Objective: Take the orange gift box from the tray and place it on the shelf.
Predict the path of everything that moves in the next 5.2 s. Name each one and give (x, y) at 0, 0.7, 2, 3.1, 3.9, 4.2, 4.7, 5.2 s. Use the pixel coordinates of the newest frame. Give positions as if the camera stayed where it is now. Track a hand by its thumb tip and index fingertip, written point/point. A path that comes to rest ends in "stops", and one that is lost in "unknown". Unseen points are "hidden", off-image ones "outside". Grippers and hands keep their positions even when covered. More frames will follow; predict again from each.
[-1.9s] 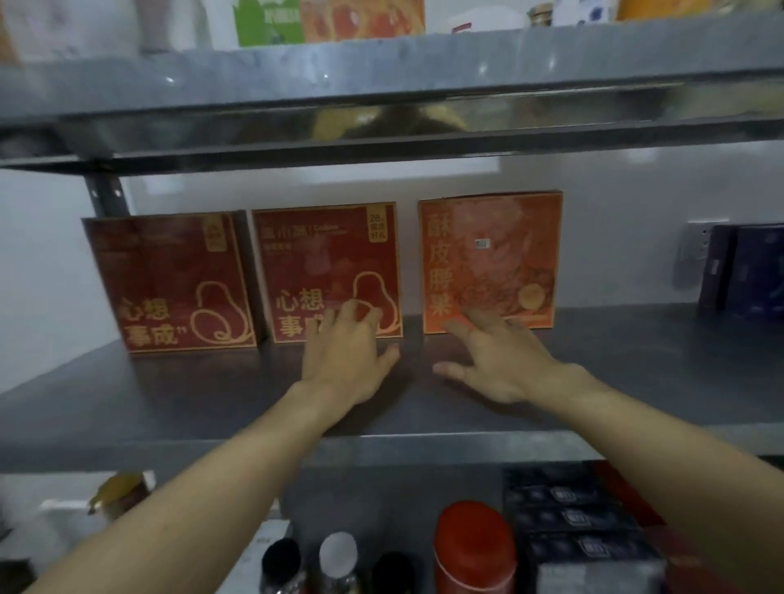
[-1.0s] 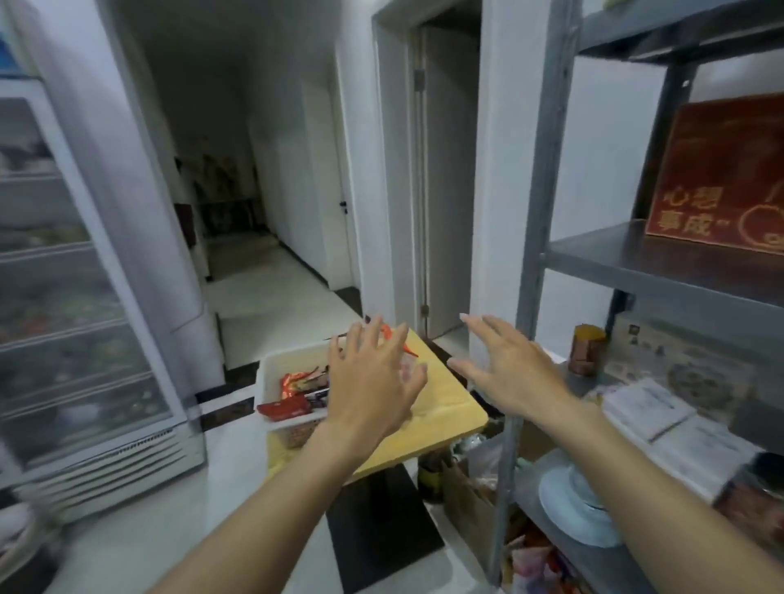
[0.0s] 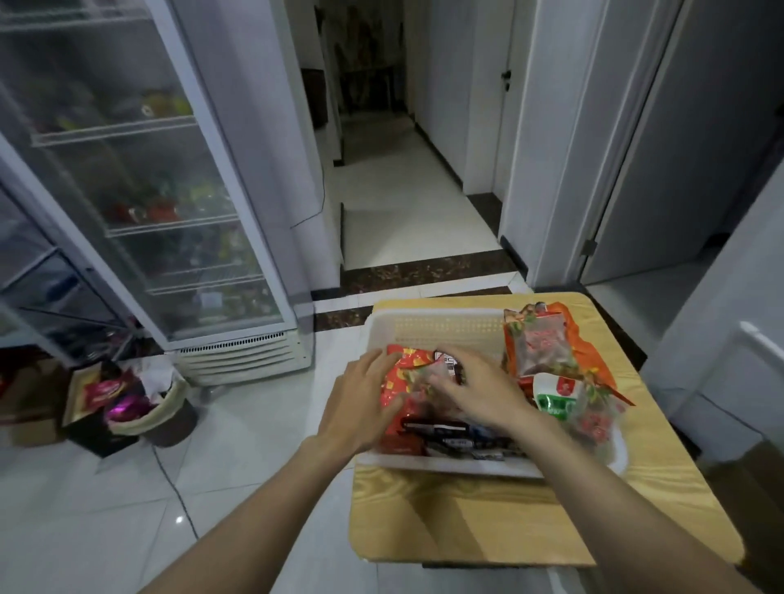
red chestnut snack bag: (407, 365) (410, 352) (416, 293) (440, 283) (447, 284) (445, 285) (452, 282) (467, 319)
red chestnut snack bag: (396, 398) (396, 398) (396, 398) (396, 373) (412, 380) (409, 383) (377, 323) (386, 347)
left hand: (406, 389)/(398, 348) (405, 358)/(405, 335) (407, 316)/(373, 291) (403, 356)/(402, 343) (416, 379)/(419, 367) (405, 393)/(419, 366) (383, 336)/(377, 308) (403, 371)/(383, 313)
right hand: (425, 369)/(434, 342) (423, 354)/(425, 352) (425, 301)/(444, 294) (432, 304)/(451, 285) (442, 309)/(457, 287) (438, 309)/(457, 288) (446, 308)/(463, 280) (470, 352)/(483, 308)

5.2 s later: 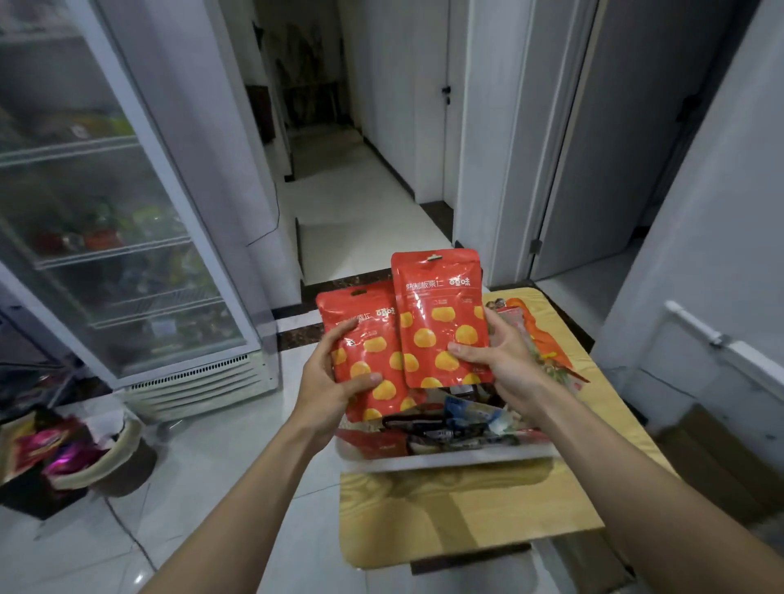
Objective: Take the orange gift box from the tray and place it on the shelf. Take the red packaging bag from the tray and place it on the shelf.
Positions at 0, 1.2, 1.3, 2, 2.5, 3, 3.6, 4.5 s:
red chestnut snack bag: (368, 353) hidden hidden outside outside hidden hidden hidden

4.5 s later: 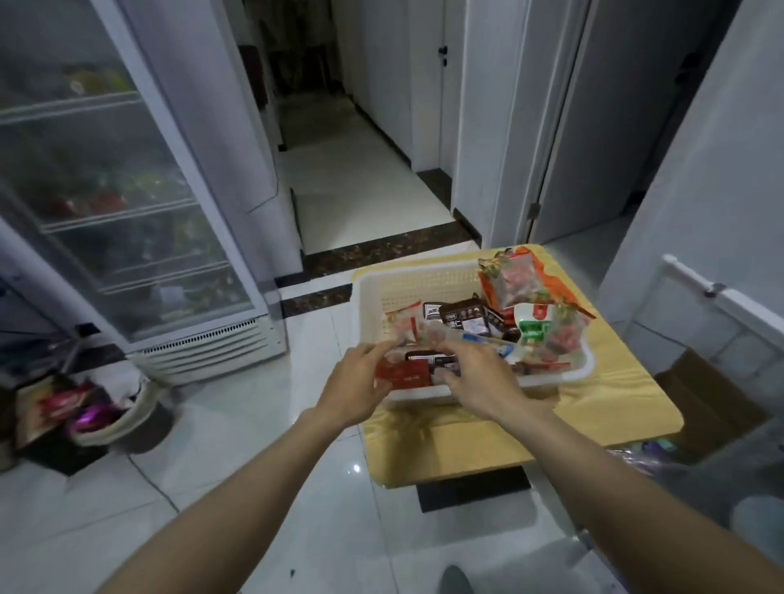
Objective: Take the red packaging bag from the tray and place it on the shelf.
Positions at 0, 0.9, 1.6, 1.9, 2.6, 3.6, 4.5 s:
red chestnut snack bag: (403, 371) (432, 277) (464, 268) (491, 240) (653, 289) hidden hidden
brown chestnut snack bag: hidden (431, 349) (429, 350) (412, 300) (492, 339) hidden hidden
left hand: (391, 381)/(395, 340) (399, 259)/(392, 242) (416, 348)/(426, 342) (401, 282)/(411, 278) (492, 291)/(493, 267) outside unknown
right hand: (435, 368)/(432, 341) (439, 281)/(440, 270) (468, 273)/(470, 265) (497, 243)/(498, 239) (686, 282)/(712, 270) unknown

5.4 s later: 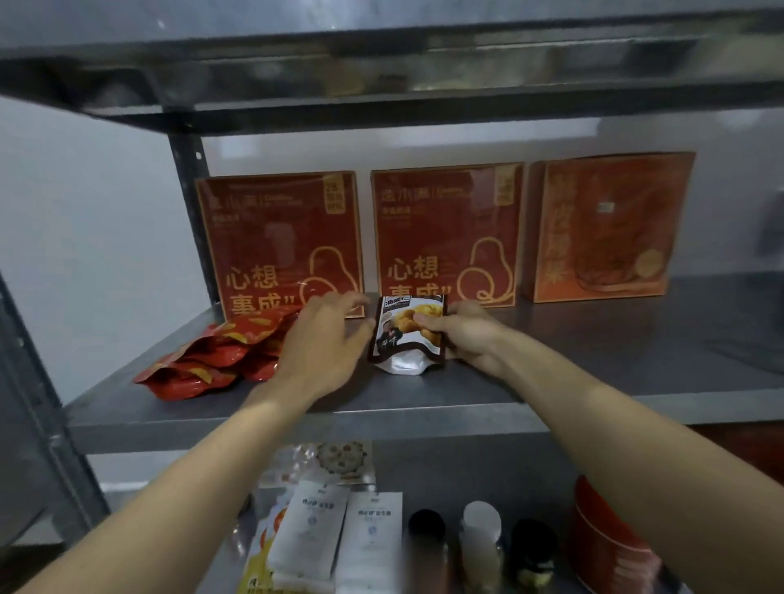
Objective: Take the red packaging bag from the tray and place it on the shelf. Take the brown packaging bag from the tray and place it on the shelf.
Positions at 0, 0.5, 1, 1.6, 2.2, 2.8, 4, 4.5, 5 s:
brown chestnut snack bag: (409, 331) (396, 344) (387, 352) stops
left hand: (369, 320)/(368, 301) (365, 334)/(356, 313) (200, 411)/(171, 365) unknown
right hand: (412, 320)/(411, 321) (396, 308)/(411, 292) (231, 412)/(252, 325) unknown

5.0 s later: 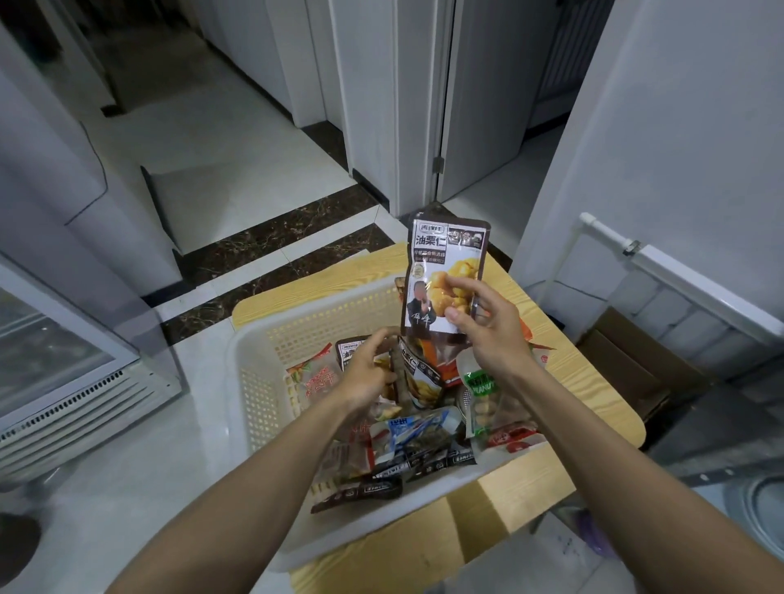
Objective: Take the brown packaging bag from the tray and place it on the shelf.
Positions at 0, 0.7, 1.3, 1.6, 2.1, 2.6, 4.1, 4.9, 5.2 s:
brown chestnut snack bag: (445, 278) (444, 242) (509, 326) outside hidden hidden hidden hidden hidden
brown chestnut snack bag: (416, 374) (386, 354) (342, 454) outside hidden hidden hidden hidden hidden
left hand: (388, 375)/(405, 331) (364, 329)/(366, 327) (309, 372)/(312, 354) (386, 504)/(371, 427) unknown
right hand: (449, 310)/(445, 278) (450, 281)/(443, 259) (513, 373)/(503, 349) outside unknown

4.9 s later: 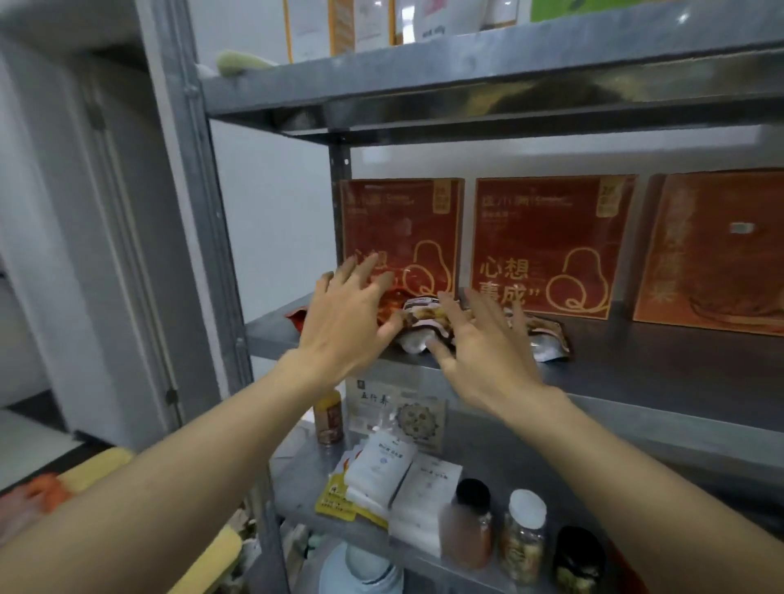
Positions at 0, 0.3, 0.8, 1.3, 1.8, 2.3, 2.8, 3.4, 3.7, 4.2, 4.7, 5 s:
brown chestnut snack bag: hidden hidden hidden hidden outside outside outside outside (230, 518) (414, 342) (450, 294) (452, 311)
brown chestnut snack bag: hidden hidden hidden outside outside outside outside outside (328, 578) (546, 396) (529, 307) (521, 320)
left hand: (403, 309)/(390, 270) (211, 362)/(206, 319) outside outside outside outside outside outside (216, 468)/(217, 402) (400, 309)/(388, 270) (441, 267)/(433, 250) (447, 287)/(433, 275)
right hand: (428, 331)/(442, 284) (243, 389)/(261, 316) outside outside outside outside outside (148, 527)/(148, 497) (366, 477)/(361, 446) (570, 331)/(565, 315) (540, 267)/(536, 260) (528, 291)/(526, 290)

